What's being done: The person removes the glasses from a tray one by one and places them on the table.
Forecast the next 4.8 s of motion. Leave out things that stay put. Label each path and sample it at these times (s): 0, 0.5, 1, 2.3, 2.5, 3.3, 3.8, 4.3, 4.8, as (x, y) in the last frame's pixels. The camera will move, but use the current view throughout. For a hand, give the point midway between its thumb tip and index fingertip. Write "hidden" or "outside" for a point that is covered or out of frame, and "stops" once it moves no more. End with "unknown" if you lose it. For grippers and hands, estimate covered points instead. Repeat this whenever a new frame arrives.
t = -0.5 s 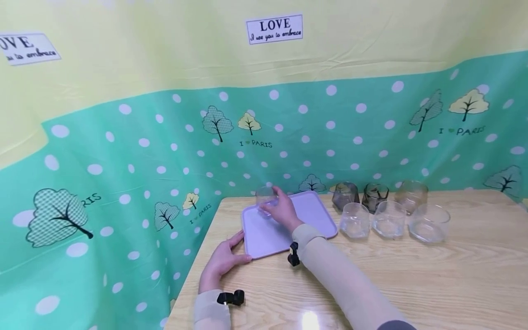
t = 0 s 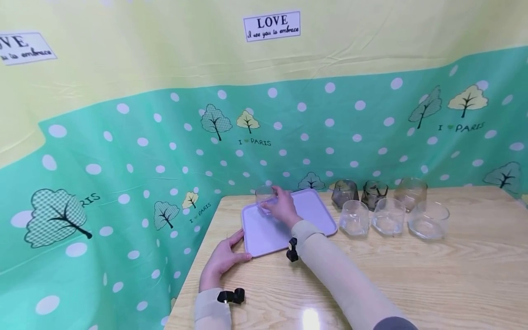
pale purple faceted glass: (266, 200) (267, 201) (268, 203) (281, 209) (293, 212) (383, 207) (441, 203) (473, 196) (476, 204)
right hand: (265, 196) (265, 199) (267, 199) (280, 205) (293, 208) (386, 203) (450, 199) (484, 191) (482, 199)

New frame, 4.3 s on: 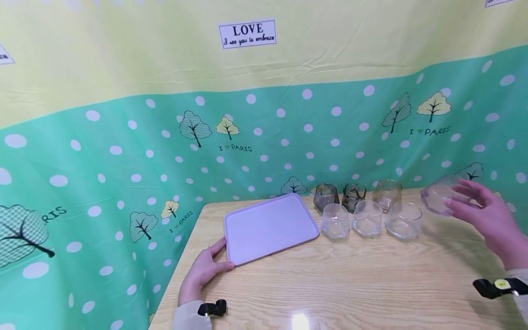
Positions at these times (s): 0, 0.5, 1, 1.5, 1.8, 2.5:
pale purple faceted glass: (442, 196) (445, 203) (439, 209) (443, 217) (445, 219) (446, 221)
right hand: (451, 191) (450, 198) (445, 203) (452, 211) (454, 215) (455, 217)

